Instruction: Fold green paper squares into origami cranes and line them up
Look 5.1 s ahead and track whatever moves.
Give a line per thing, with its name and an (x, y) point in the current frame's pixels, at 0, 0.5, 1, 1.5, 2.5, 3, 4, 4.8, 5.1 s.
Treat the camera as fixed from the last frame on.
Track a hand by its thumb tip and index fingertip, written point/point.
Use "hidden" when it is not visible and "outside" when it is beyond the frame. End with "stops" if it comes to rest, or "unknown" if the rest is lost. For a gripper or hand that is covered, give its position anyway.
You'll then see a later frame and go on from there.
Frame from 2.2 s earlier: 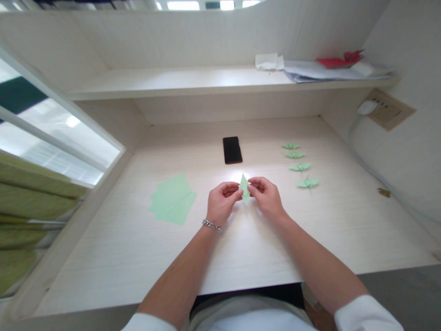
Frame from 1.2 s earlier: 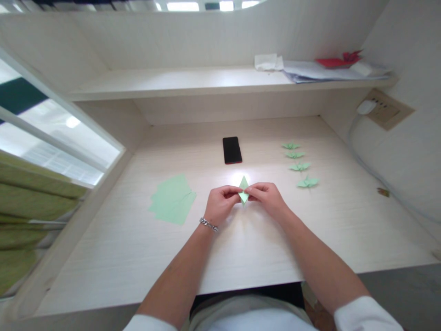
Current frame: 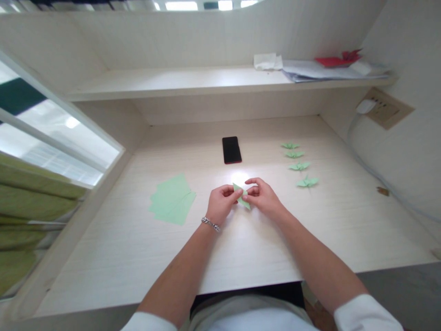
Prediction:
partly folded green origami paper: (243, 196) (241, 186) (242, 187) (241, 192) (243, 192) (245, 197) stops
left hand: (244, 192)/(241, 193) (233, 183)/(235, 187) (229, 181)/(234, 185) (242, 191)/(240, 189) (243, 193)/(241, 188) (246, 196)/(244, 192) stops
right hand: (243, 199)/(246, 186) (252, 185)/(256, 178) (254, 186)/(258, 180) (251, 189)/(254, 184) (246, 192)/(245, 187) (247, 195)/(246, 192) stops

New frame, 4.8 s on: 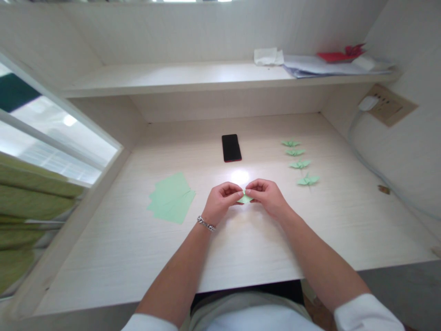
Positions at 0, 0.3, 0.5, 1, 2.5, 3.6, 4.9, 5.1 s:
right hand: (246, 192)/(247, 190) (246, 193)/(247, 190) (245, 194)/(247, 191) (245, 194)/(247, 190) (244, 194)/(249, 187) (248, 192)/(250, 184) (247, 195)/(243, 185) (258, 176)/(253, 179)

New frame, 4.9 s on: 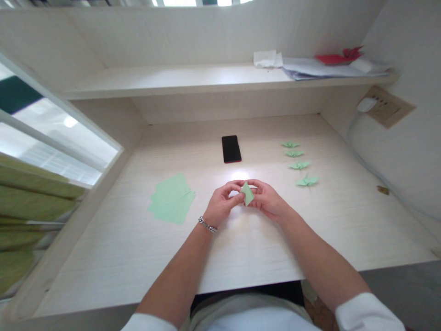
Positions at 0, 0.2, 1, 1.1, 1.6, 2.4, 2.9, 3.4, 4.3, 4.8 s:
right hand: (247, 196)/(243, 186) (258, 177)/(253, 180) (246, 194)/(245, 191) (246, 195)/(245, 192) (247, 193)/(245, 192) (248, 191)/(246, 191) (249, 191)/(245, 192) (248, 192)/(246, 191) (249, 192)/(247, 193) (248, 193)/(246, 195)

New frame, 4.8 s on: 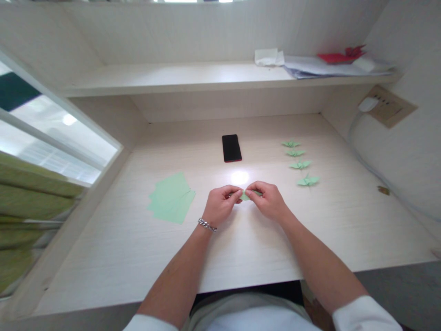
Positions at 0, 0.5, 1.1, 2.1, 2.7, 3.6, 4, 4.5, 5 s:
partly folded green origami paper: (245, 195) (243, 198) (244, 196) (241, 183) (242, 189) (244, 194) (244, 197) stops
left hand: (243, 193)/(244, 195) (242, 193)/(242, 196) (242, 192)/(241, 196) (240, 187)/(239, 188) (241, 190)/(239, 186) (245, 196)/(242, 192) stops
right hand: (248, 193)/(246, 195) (246, 193)/(246, 197) (248, 192)/(248, 195) (242, 193)/(244, 191) (247, 191)/(244, 184) (245, 193)/(243, 191) stops

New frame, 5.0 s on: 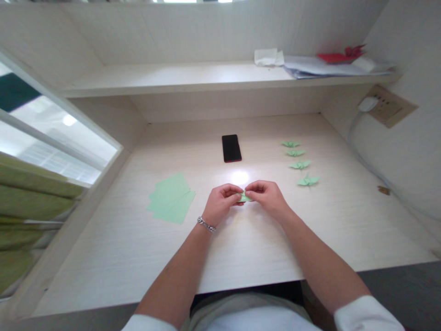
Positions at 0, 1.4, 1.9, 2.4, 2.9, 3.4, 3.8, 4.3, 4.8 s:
partly folded green origami paper: (245, 198) (243, 196) (246, 197) (244, 198) (245, 195) (242, 187) (243, 189) (244, 197) (245, 196)
left hand: (244, 196)/(243, 193) (244, 195)/(243, 188) (246, 195)/(241, 189) (245, 196)/(238, 190) (243, 193)/(240, 187) (241, 189)/(242, 182) (238, 188)/(235, 180) (245, 195)/(244, 193) (244, 196)/(244, 194)
right hand: (246, 194)/(245, 191) (247, 193)/(251, 187) (247, 193)/(250, 187) (244, 196)/(248, 190) (250, 190)/(249, 183) (245, 187)/(240, 183) (247, 186)/(247, 187) (246, 195)/(244, 193) (247, 194)/(245, 193)

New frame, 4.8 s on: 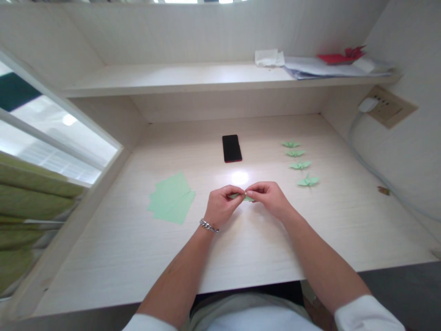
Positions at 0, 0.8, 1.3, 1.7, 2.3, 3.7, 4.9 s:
left hand: (245, 196)/(244, 194) (246, 196)/(240, 191) (244, 196)/(241, 187) (246, 197)/(240, 188) (246, 196)/(240, 189) (244, 194)/(237, 189) (243, 192)/(236, 186)

